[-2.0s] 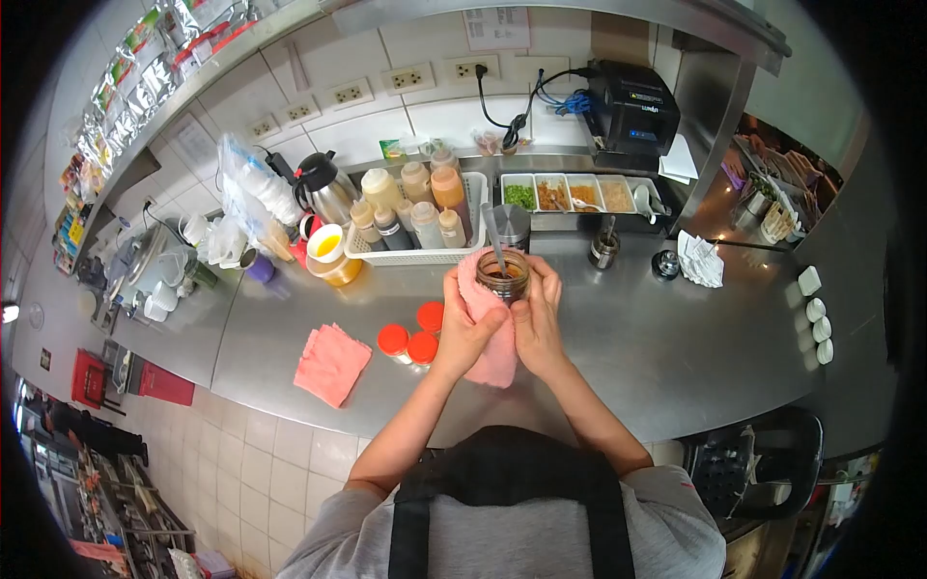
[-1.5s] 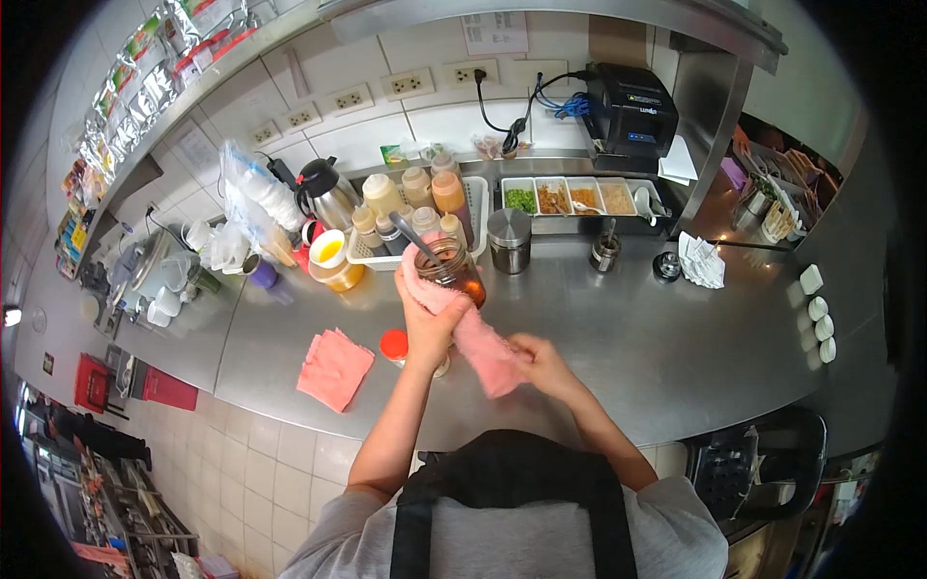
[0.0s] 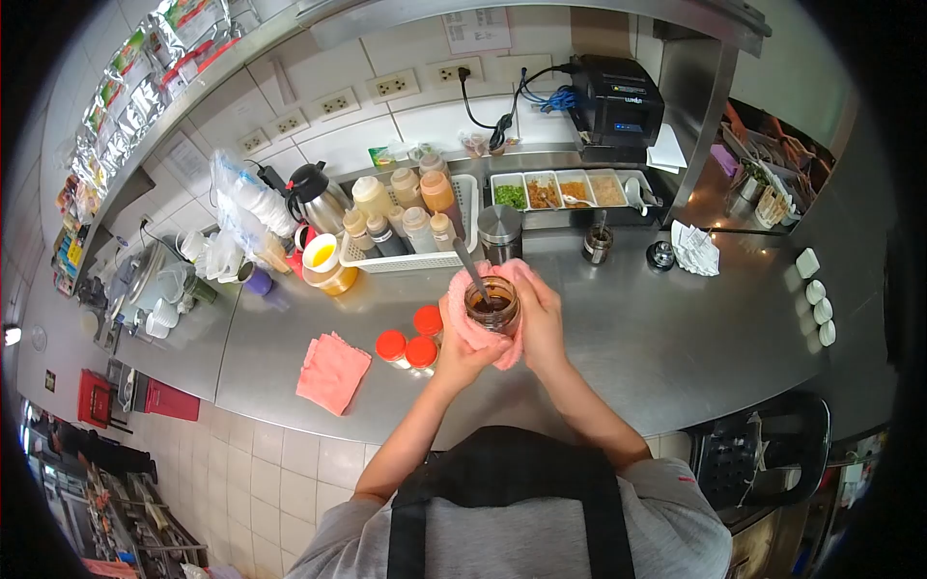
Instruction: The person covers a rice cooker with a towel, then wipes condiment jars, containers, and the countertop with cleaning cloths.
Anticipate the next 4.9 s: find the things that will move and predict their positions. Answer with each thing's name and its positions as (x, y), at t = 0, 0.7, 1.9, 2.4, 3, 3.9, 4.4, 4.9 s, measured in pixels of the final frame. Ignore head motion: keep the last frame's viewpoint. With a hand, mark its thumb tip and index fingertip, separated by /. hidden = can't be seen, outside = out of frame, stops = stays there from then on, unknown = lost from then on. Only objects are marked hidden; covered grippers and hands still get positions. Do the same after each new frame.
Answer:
glass jar of chili sauce with spoon: (491, 305) (499, 316) (441, 312) (492, 314) (572, 296) (597, 239) stops
pink cleaning cloth: (490, 318) (491, 327) (430, 347) (469, 326) (445, 358) (442, 369) (446, 357) (525, 354)
left hand: (513, 342)/(463, 272) (517, 358)/(478, 290) (466, 339)/(405, 283) (474, 331)/(460, 308) (423, 359)/(431, 342) (417, 367)/(423, 356) (442, 360)/(451, 347) (444, 359)/(416, 314)
right hand: (515, 275)/(500, 268) (516, 279)/(498, 282) (502, 318)/(499, 286) (478, 349)/(492, 289) (552, 299)/(580, 276) (547, 270)/(561, 257) (514, 391)/(507, 383) (513, 363)/(516, 314)

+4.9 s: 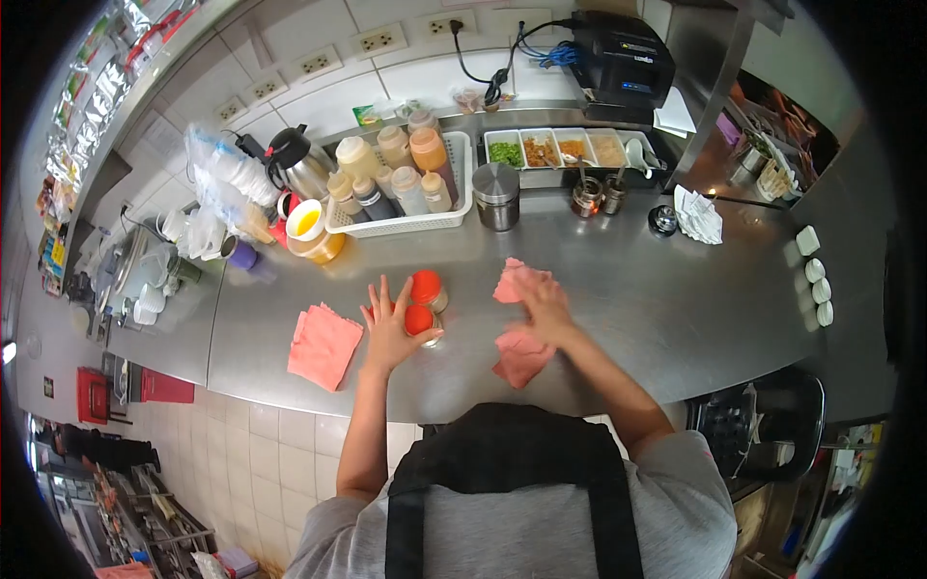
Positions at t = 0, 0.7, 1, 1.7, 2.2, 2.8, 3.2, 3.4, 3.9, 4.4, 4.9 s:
pink cleaning cloth: (526, 321) (561, 270) (547, 247) (585, 230) (652, 290) (653, 288) (654, 287) (653, 285) (597, 274) (500, 244) (609, 299)
red-lidded seasoning jar: (390, 313) (394, 306) (449, 282) (500, 254) (537, 207) (529, 193) (530, 186) (530, 190) stops
red-lidded seasoning jar: (429, 289) (439, 282) (498, 268) (542, 246) (585, 202) (592, 192) stops
red-lidded seasoning jar: (422, 323) (446, 316) (498, 298) (541, 275) (577, 223) (570, 206) (564, 192) stops
left hand: (441, 329)/(410, 282) (459, 318)/(440, 274) (509, 306)/(499, 263) (548, 292)/(544, 236) (590, 229)/(590, 196) (572, 217)/(570, 182) (566, 202)/(571, 174) (573, 205)/(574, 172) (515, 195)/(498, 172) (495, 202)/(500, 176) (422, 256)/(419, 238)
right hand: (513, 331)/(516, 279) (552, 276)/(559, 252) (538, 248)/(542, 223) (584, 228)/(588, 207) (652, 292)/(664, 272) (654, 292)/(665, 271) (655, 292)/(666, 271) (656, 288)/(666, 267) (583, 284)/(596, 259) (495, 231)/(493, 227) (602, 285)/(611, 274)

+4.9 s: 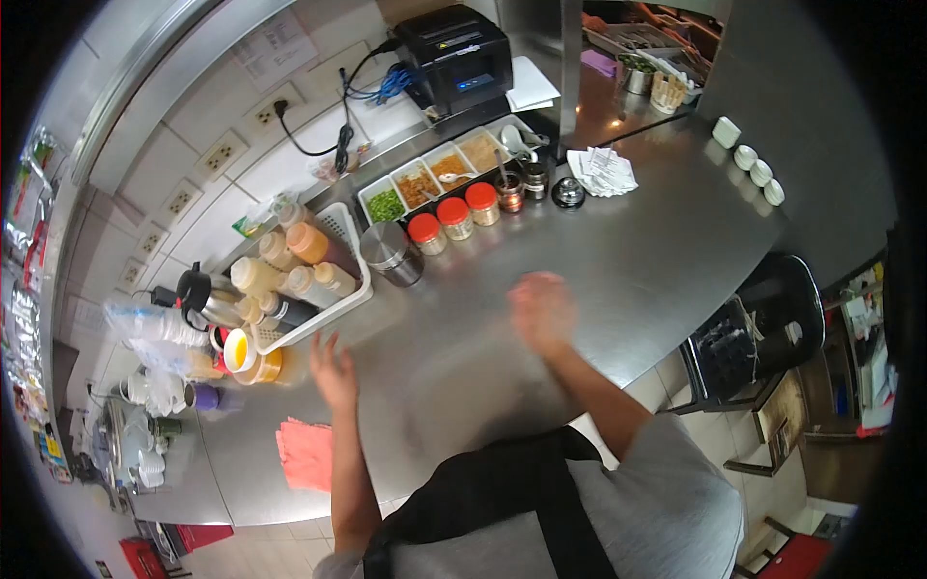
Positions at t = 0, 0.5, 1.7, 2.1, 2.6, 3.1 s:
pink cleaning cloth: (539, 307) (694, 317) (489, 424) (512, 399) (433, 317) (354, 474)
folded pink cloth: (307, 453) (307, 453) (307, 453) (307, 453) (359, 436) (335, 553)
left hand: (344, 349)/(334, 334) (324, 443)/(304, 434) (444, 537)/(418, 534) (429, 517)/(408, 509) (367, 458)/(368, 460) (299, 554)/(293, 552)
right hand: (527, 296)/(531, 282) (706, 297)/(713, 287) (507, 434)/(488, 416) (518, 393)/(501, 365) (410, 332)/(405, 304) (350, 503)/(334, 493)

